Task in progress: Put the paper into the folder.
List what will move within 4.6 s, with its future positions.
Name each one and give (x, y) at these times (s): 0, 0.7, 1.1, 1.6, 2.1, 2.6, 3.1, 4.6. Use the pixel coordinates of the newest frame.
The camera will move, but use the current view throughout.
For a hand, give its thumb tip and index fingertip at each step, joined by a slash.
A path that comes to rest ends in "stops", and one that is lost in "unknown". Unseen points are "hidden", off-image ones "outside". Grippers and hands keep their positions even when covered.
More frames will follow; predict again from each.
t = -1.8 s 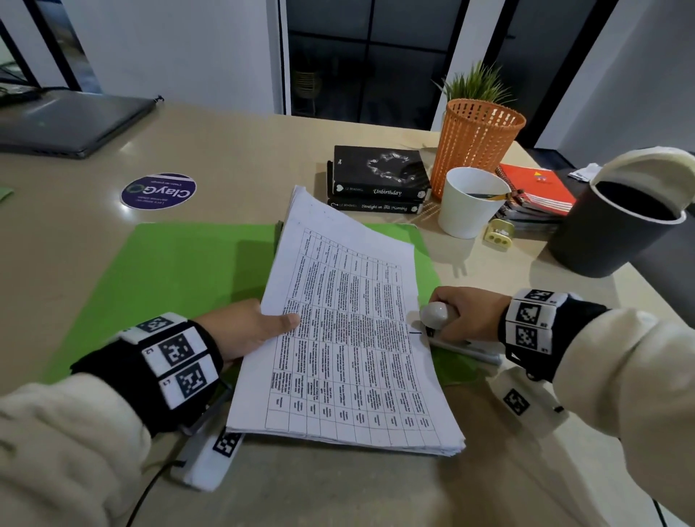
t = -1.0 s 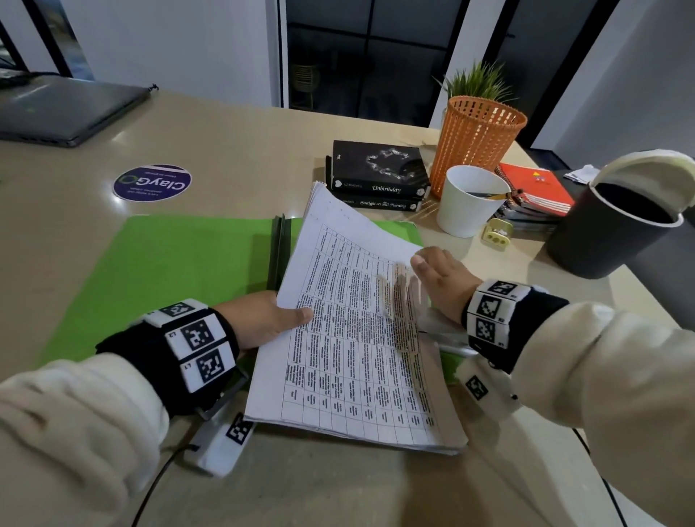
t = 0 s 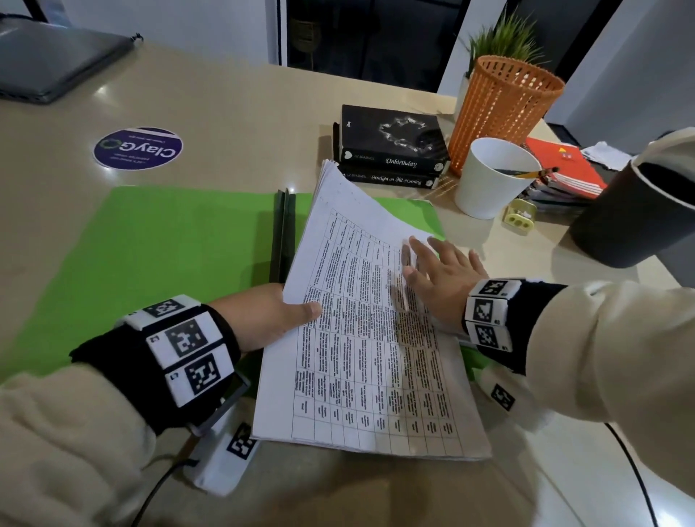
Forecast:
stack of printed paper: (364, 326) (360, 322) (360, 324) (364, 323) (344, 313) (332, 274) (359, 233) (505, 149)
gray stapler: hidden hidden hidden (470, 334) (467, 322) (505, 320) stops
left hand: (326, 299)/(318, 310) (325, 301)/(319, 313) (325, 304)/(321, 312) (323, 306)/(315, 312) (300, 301)/(288, 316) (297, 268)/(279, 276) (295, 232)/(284, 245) (333, 302)/(317, 257)
right hand: (405, 265)/(411, 237) (405, 272)/(404, 241) (402, 274)/(398, 244) (426, 251)/(424, 232) (457, 320)/(458, 307) (495, 305)/(491, 290) (464, 234)/(458, 221) (586, 207)/(566, 196)

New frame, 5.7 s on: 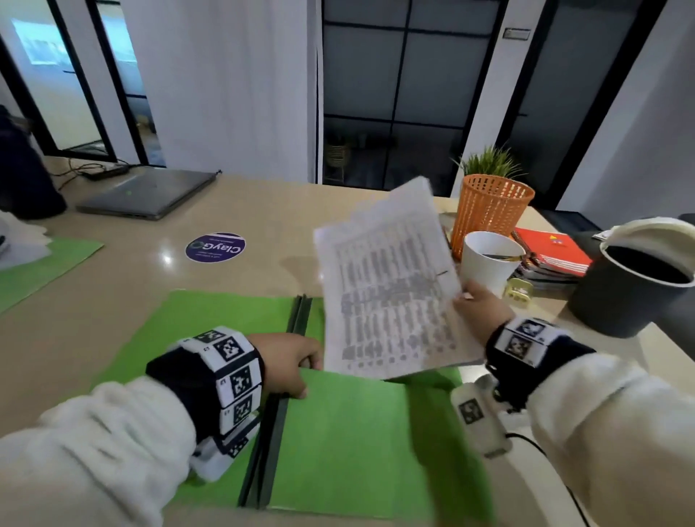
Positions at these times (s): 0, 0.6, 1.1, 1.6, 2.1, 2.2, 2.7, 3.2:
stack of printed paper: (391, 291) (335, 342) (324, 348) (317, 347) (311, 350) (310, 350) (351, 361) (352, 365)
green folder: (299, 404) (300, 419) (297, 415) (295, 416) (298, 416) (298, 417) (297, 413) (298, 409)
left hand: (309, 392)/(318, 370) (304, 405)/(314, 391) (305, 403)/(314, 391) (308, 402)/(314, 390) (308, 406)/(314, 394) (307, 406)/(314, 393) (308, 401)/(314, 393) (309, 388)/(311, 388)
right hand: (456, 300)/(447, 292) (420, 373)/(416, 371) (411, 396)/(411, 389) (391, 359)/(387, 356) (368, 355)/(388, 372) (362, 360)/(386, 371) (418, 382)/(432, 381) (412, 354)/(412, 347)

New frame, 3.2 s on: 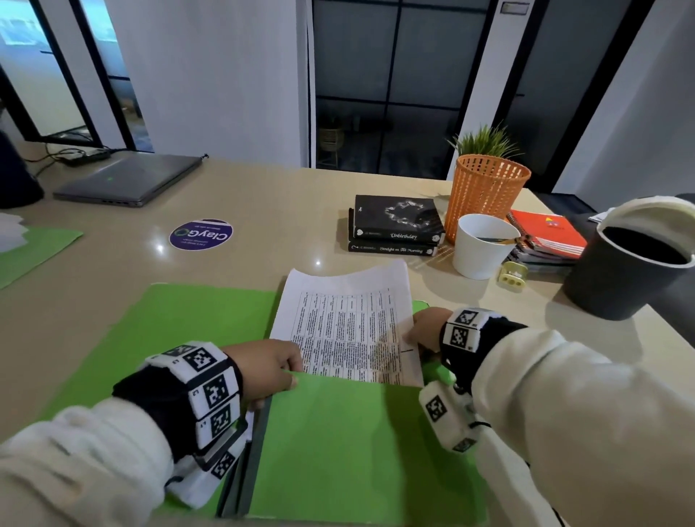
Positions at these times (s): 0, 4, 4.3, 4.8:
stack of printed paper: (342, 353) (385, 344) (365, 366) hidden
green folder: (285, 400) (269, 383) (286, 399) (382, 373)
left hand: (296, 379)/(298, 378) (88, 291)/(121, 262) (235, 312)/(273, 252) (318, 368)/(294, 343)
right hand: (404, 340)/(404, 334) (445, 336)/(451, 334) (378, 240)/(362, 275) (447, 363)/(449, 343)

